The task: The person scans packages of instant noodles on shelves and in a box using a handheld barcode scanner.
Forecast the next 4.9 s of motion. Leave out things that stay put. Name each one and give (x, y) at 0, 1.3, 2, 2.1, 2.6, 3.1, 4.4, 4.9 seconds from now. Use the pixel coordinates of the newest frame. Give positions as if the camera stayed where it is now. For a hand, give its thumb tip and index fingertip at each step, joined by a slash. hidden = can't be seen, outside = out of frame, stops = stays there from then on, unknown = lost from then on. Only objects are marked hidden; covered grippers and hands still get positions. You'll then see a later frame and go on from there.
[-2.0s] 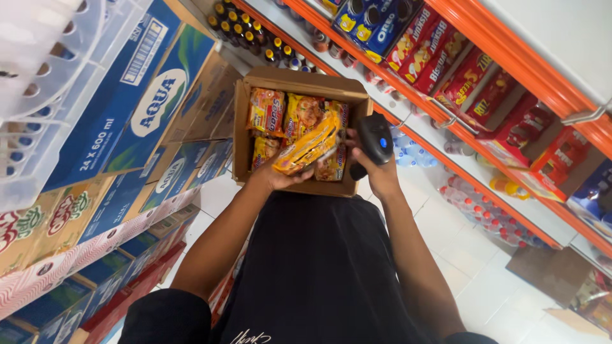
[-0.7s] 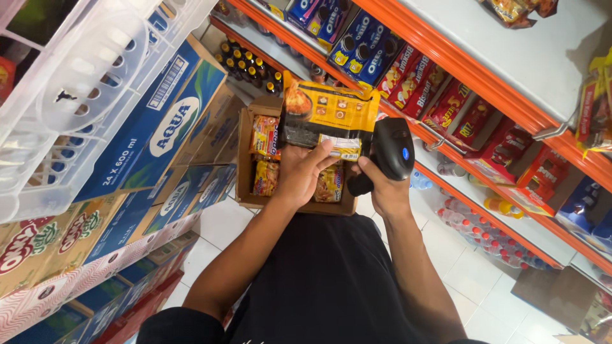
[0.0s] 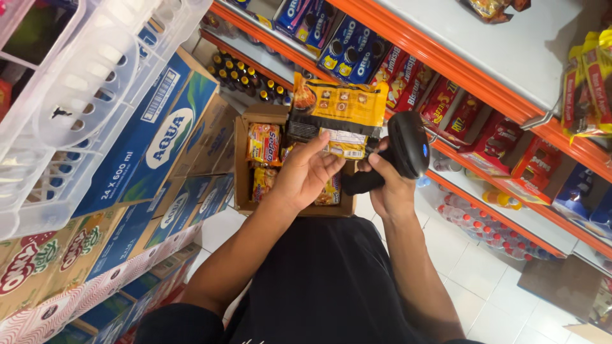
black handheld barcode scanner: (405, 146) (473, 152) (514, 112) (526, 99) outside outside (346, 187) (348, 185)
yellow and black noodle packet: (337, 117) (403, 135) (504, 32) (511, 22) outside outside hidden hidden
yellow and black noodle packet: (328, 191) (328, 191) (328, 191) (328, 191) (328, 191) (328, 191) (328, 191) (323, 178)
left hand: (321, 136)/(331, 128) (372, 147)/(398, 141) (443, 82)/(497, 50) (446, 70)/(501, 28) outside (430, 3)/outside (314, 177)/(312, 176) (335, 188)/(311, 179)
right hand: (371, 159)/(382, 145) (426, 156)/(456, 125) (481, 109)/(541, 69) (499, 96)/(543, 65) (532, 12)/outside (498, 13)/outside (334, 197)/(335, 194) (337, 192)/(338, 187)

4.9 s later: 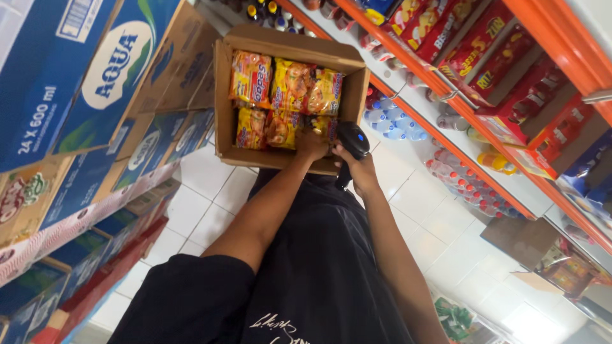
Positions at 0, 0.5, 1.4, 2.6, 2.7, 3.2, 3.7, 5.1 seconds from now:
black handheld barcode scanner: (352, 141) (352, 142) (403, 105) (440, 136) (437, 132) (379, 156) (399, 159) outside
yellow and black noodle packet: (322, 129) (320, 133) (330, 99) (362, 82) (361, 78) (340, 48) (351, 58) outside
left hand: (334, 139)/(307, 125) (326, 141)/(316, 130) (264, 81)/(311, 88) (352, 115)/(352, 85) (350, 111)/(351, 84) (339, 86)/(339, 70) (348, 106)/(332, 71) outside
right hand: (338, 149)/(339, 141) (340, 149)/(339, 141) (368, 110)/(384, 93) (392, 142)/(414, 119) (394, 139)/(413, 119) (350, 169)/(353, 160) (357, 167)/(361, 154) outside

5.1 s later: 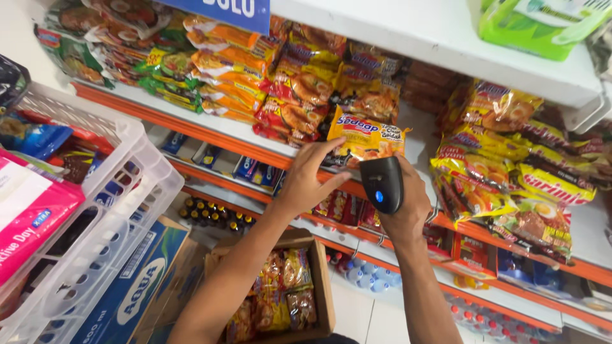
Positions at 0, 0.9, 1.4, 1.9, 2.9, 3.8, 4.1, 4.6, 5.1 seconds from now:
black handheld barcode scanner: (382, 183) (379, 139) (372, 142) (333, 235) (323, 270) (316, 240) (313, 236) (323, 238) (327, 240)
yellow and black noodle packet: (367, 139) (362, 111) (364, 108) hidden hidden hidden hidden hidden hidden
yellow and black noodle packet: (296, 269) (296, 269) (296, 269) (296, 269) (296, 269) (268, 246) (247, 239) (245, 240) (250, 238)
left hand: (348, 176)/(341, 139) (321, 136)/(318, 107) (321, 144)/(317, 110) (302, 252)/(306, 249) (301, 261)/(293, 262) (260, 259)/(259, 252) (256, 252)/(261, 242) (273, 254)/(274, 239) (274, 248)/(278, 237)
right hand: (376, 183)/(389, 162) (376, 146)/(390, 122) (371, 147)/(387, 121) (323, 249)/(330, 236) (314, 276)/(316, 272) (300, 254)/(308, 244) (296, 251)/(304, 238) (301, 255)/(311, 239) (301, 257)/(313, 242)

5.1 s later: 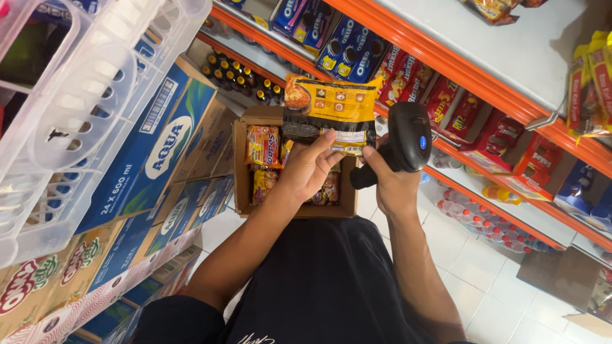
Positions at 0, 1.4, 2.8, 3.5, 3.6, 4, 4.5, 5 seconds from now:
black handheld barcode scanner: (406, 139) (371, 187) (416, 181) (492, 175) (504, 155) (576, 76) outside outside
yellow and black noodle packet: (331, 115) (324, 104) (346, 153) (465, 75) (482, 59) outside outside outside
left hand: (330, 135)/(335, 122) (330, 130)/(334, 115) (334, 178)/(347, 169) (434, 120)/(439, 69) (455, 107)/(463, 52) outside outside outside
right hand: (364, 153)/(384, 138) (349, 198)/(362, 182) (372, 183)/(403, 159) (474, 157)/(592, 128) (488, 139)/(568, 115) (571, 68)/outside outside (508, 45)/outside

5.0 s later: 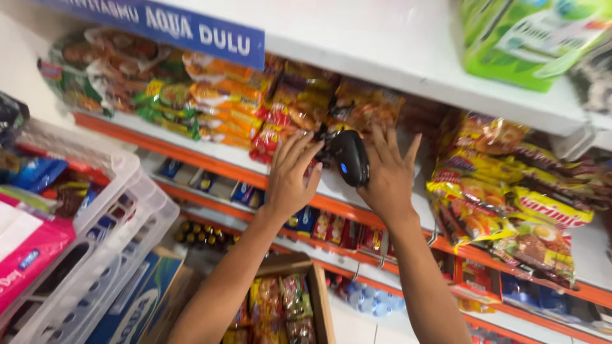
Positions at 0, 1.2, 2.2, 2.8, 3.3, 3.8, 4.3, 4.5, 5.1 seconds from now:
black handheld barcode scanner: (349, 158) (335, 292) (311, 272) (325, 267) (327, 265) (320, 289) (315, 301) (318, 299) (358, 247)
yellow and black noodle packet: (361, 119) hidden hidden hidden hidden hidden hidden hidden (369, 150)
yellow and red noodle packet: (266, 299) (266, 299) (275, 274) (273, 269) (268, 269) (258, 263) (261, 262) (262, 260) (306, 274)
left hand: (318, 165)/(319, 144) (276, 285)/(271, 288) (283, 279)/(284, 266) (282, 278)/(286, 264) (284, 278)/(278, 263) (274, 273)/(273, 258) (276, 271)/(275, 256) (278, 270)/(277, 256) (298, 286)/(303, 265)
right hand: (358, 180)/(362, 144) (325, 301)/(327, 299) (295, 289)/(297, 279) (311, 282)/(317, 266) (307, 284)/(315, 266) (309, 303)/(311, 294) (302, 322)/(304, 316) (305, 320)/(306, 311) (336, 270)/(345, 245)

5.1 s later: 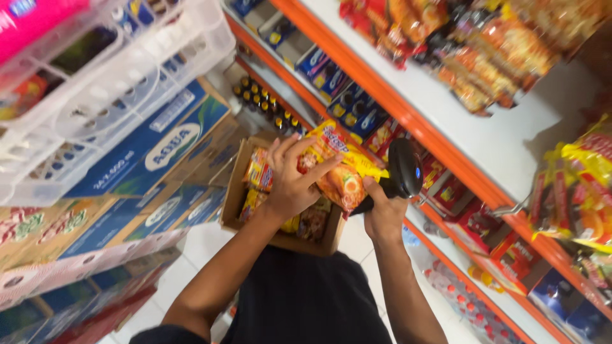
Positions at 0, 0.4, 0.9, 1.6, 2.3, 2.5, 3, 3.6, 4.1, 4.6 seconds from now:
black handheld barcode scanner: (403, 169) (408, 170) (387, 79) (406, 41) (366, 31) (365, 44) (339, 184) (342, 211) (342, 208) (345, 202)
yellow and red noodle packet: (339, 167) (357, 123) (381, 18) outside outside outside hidden hidden hidden hidden
green and yellow noodle packet: (299, 192) (299, 192) (299, 192) (299, 192) (299, 192) (299, 192) (299, 192) (299, 192) (314, 151) (299, 149)
left hand: (320, 179)/(337, 159) (330, 145)/(345, 117) (350, 57)/outside outside outside outside (295, 193)/(296, 194) (314, 192)/(315, 194) (317, 185)/(317, 188) (310, 192)/(309, 186)
right hand: (367, 182)/(387, 162) (382, 159)/(427, 129) (378, 81)/(400, 49) (395, 53)/(417, 35) (377, 51)/outside (372, 70)/(400, 2) (325, 193)/(329, 190) (330, 215)/(332, 210) (329, 213)/(331, 207) (332, 207)/(334, 203)

